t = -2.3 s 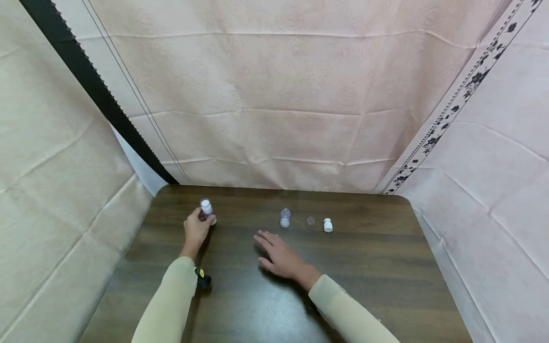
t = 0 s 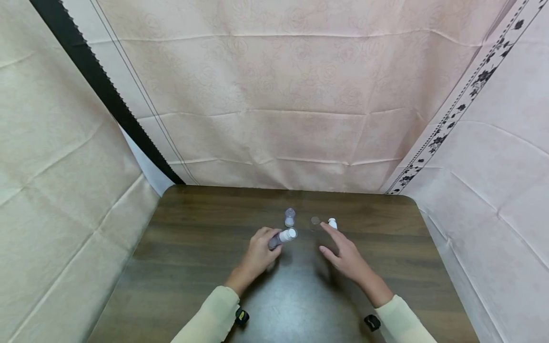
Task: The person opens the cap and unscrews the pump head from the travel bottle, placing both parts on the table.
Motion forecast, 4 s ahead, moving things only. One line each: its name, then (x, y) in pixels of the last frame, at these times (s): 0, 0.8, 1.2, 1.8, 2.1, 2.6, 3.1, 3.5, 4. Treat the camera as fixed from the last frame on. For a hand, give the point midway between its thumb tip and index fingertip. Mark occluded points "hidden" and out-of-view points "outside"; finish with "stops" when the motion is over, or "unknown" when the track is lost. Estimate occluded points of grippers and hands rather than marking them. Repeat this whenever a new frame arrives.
clear travel bottle: (275, 241) (298, 244) (301, 246) (302, 250) (301, 250) (293, 249) (284, 246) (281, 245) (279, 245)
white pump head: (287, 235) (309, 243) (312, 246) (313, 249) (312, 249) (305, 247) (297, 242) (294, 240) (292, 241)
clear plastic cap: (291, 233) (313, 243) (317, 247) (318, 249) (318, 249) (319, 246) (320, 238) (319, 236) (315, 238)
left hand: (280, 239) (296, 244) (299, 246) (300, 248) (300, 249) (293, 249) (285, 245) stops
right hand: (318, 235) (310, 241) (311, 246) (313, 248) (311, 248) (313, 246) (319, 239) (316, 236) (311, 238)

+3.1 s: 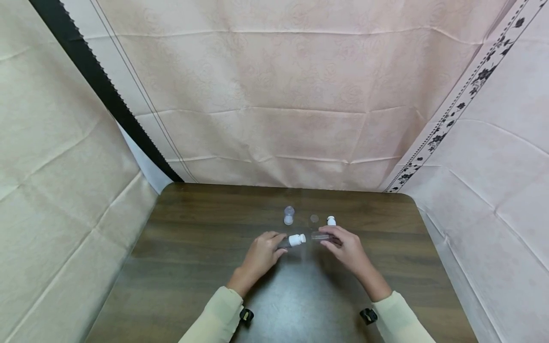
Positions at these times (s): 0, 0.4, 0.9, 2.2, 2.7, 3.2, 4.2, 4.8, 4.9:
clear travel bottle: (284, 244) (281, 243) (278, 244) (281, 243) (290, 245) (302, 245) (307, 246) stops
white pump head: (297, 240) (294, 239) (292, 239) (294, 239) (303, 242) (314, 244) stops
left hand: (285, 243) (283, 243) (282, 243) (284, 243) (292, 244) (300, 244) (305, 247) stops

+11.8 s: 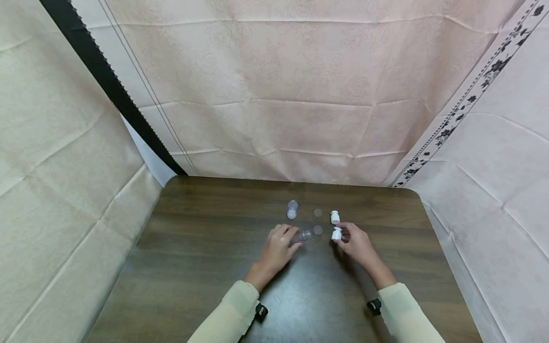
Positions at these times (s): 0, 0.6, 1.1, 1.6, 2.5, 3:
clear travel bottle: (300, 236) (298, 236) (298, 235) (297, 234) (291, 225) (292, 226)
left hand: (298, 237) (296, 237) (296, 237) (295, 234) (292, 224) (293, 225)
right hand: (335, 233) (335, 237) (334, 236) (334, 236) (333, 235) (331, 243)

